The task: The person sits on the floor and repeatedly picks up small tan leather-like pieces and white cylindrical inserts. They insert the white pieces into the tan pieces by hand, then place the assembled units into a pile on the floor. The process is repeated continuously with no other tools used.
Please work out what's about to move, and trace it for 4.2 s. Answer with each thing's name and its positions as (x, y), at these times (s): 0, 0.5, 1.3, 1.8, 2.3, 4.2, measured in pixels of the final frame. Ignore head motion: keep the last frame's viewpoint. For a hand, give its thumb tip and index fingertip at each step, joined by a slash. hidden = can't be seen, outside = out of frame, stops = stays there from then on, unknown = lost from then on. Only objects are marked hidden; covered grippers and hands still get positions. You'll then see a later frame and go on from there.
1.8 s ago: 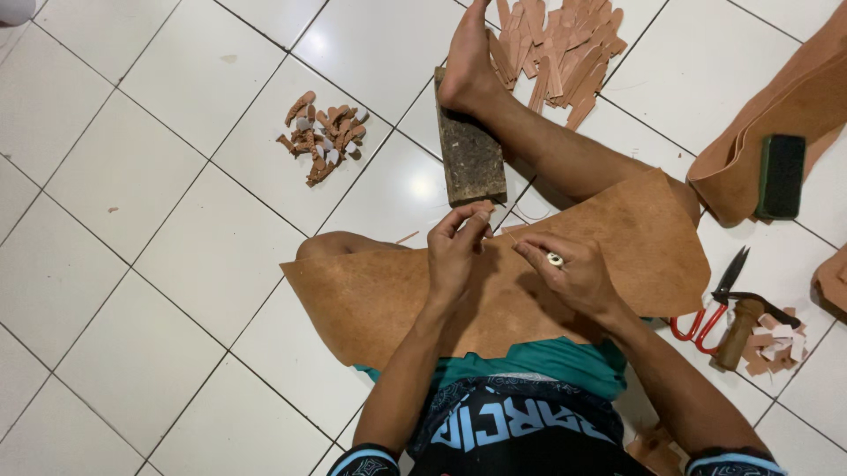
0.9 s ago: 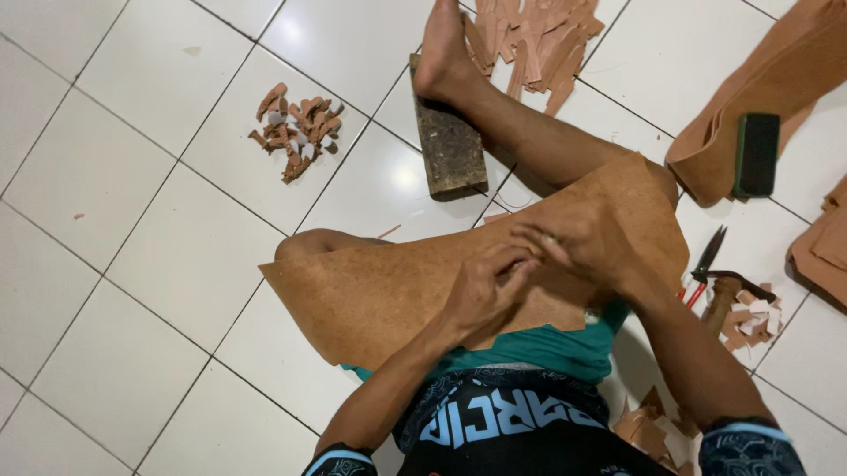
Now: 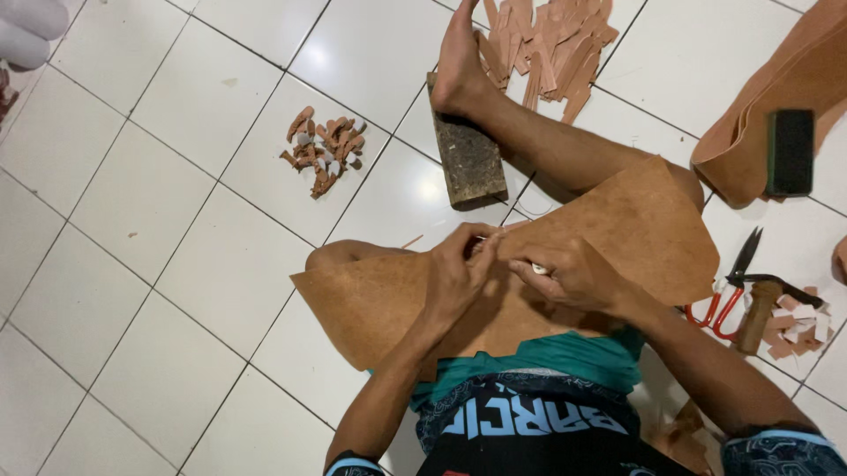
cream thread spool: (539, 268) (517, 241) (495, 254) (552, 227) (535, 279) (520, 196)
small tan braided leather piece: (490, 238) (495, 234) (481, 248) (474, 221) (372, 184) hidden
left hand: (503, 249)/(500, 233) (493, 237)/(469, 194) (497, 251)/(479, 201) (474, 228)/(461, 219) (368, 187)/(347, 175) (606, 332)/(644, 317)
right hand: (515, 267)/(517, 264) (507, 246)/(506, 235) (502, 270)/(487, 247) (525, 230)/(510, 218) (514, 286)/(507, 292) (568, 16)/(569, 19)

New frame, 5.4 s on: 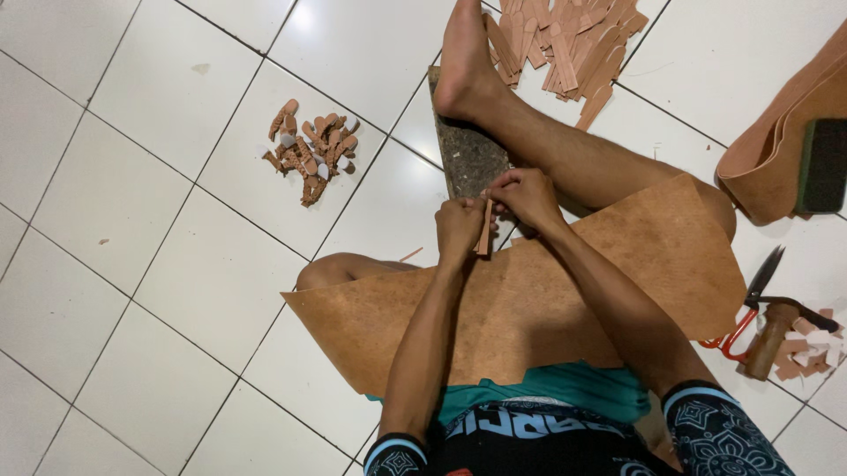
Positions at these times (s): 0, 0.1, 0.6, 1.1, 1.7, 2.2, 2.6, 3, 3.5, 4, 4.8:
left hand: (484, 192)/(487, 211) (484, 193)/(486, 212) (481, 199)/(485, 213) (487, 210)/(487, 217) (489, 214)/(483, 217) (488, 215)/(490, 219) (487, 219)/(484, 217) (484, 210)/(489, 218) (488, 214)/(487, 216) stops
right hand: (490, 193)/(495, 193) (490, 192)/(496, 193) (491, 194)/(494, 197) (499, 208)/(501, 211) (495, 205)/(495, 218) (500, 211)/(492, 213) (497, 213)/(499, 214) (495, 213)/(497, 213) (494, 220)/(495, 218) (499, 217)/(497, 214) (501, 211)/(506, 212)

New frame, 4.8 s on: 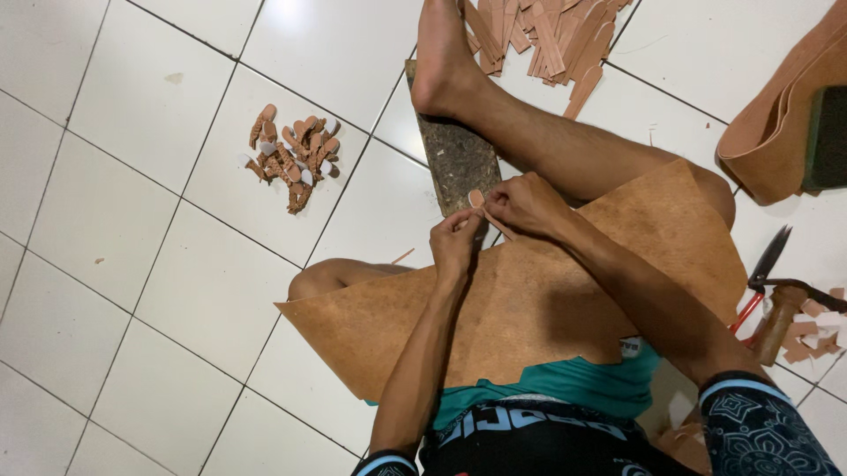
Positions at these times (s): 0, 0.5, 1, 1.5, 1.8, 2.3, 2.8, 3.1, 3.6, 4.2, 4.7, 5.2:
right hand: (491, 205)/(497, 206) (489, 209)/(485, 213) (487, 214)/(483, 216) (486, 213)/(490, 206) (485, 210)/(484, 210) stops

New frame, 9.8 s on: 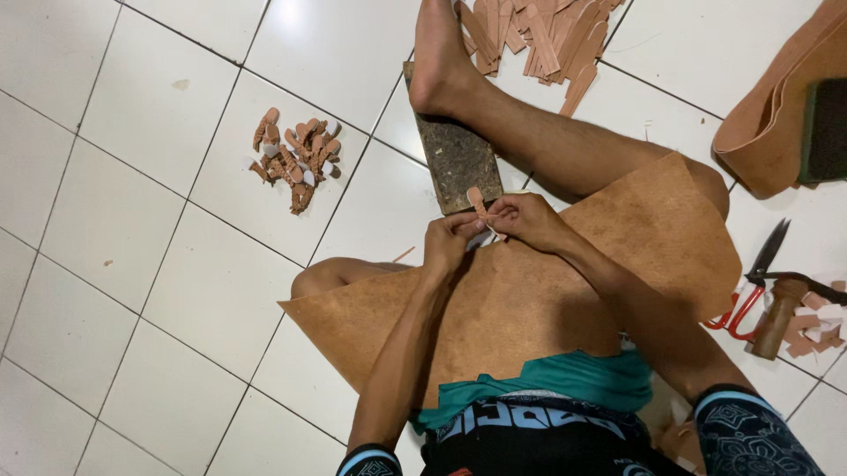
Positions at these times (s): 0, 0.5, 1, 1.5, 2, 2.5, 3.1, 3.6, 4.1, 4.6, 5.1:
left hand: (482, 222)/(482, 217) (482, 222)/(486, 222) (482, 222)/(476, 221) (484, 223)/(485, 223) (480, 224)/(479, 224) (476, 222)/(476, 225) (478, 227)/(484, 226) (478, 228)/(479, 227) (480, 228)/(480, 228) (483, 230)/(486, 230) (354, 207)/(356, 192)

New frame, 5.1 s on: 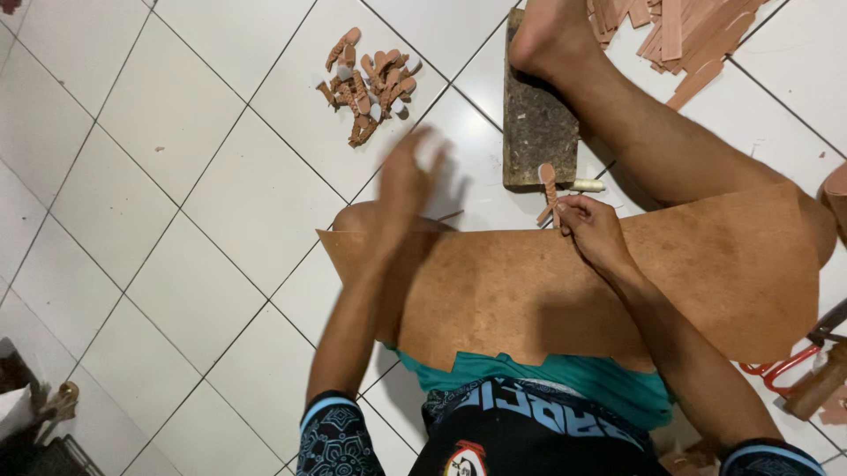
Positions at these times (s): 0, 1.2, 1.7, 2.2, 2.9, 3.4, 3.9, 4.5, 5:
tan slit leather strip with rounded tip: (552, 198) (547, 191) (547, 191) (547, 193) (547, 191) (547, 172) (542, 147) (551, 182) (549, 190)
left hand: (425, 154)/(429, 140) (398, 189)/(391, 182) (553, 209)/(549, 205) (545, 208)/(545, 209) (540, 211)/(541, 211) (541, 176)/(542, 188) unknown
right hand: (558, 208)/(553, 207) (552, 204)/(549, 206) (553, 207)/(549, 206) (555, 207)/(555, 204) (553, 210)/(554, 210) outside outside (557, 195)/(551, 202) (553, 209)/(553, 209)

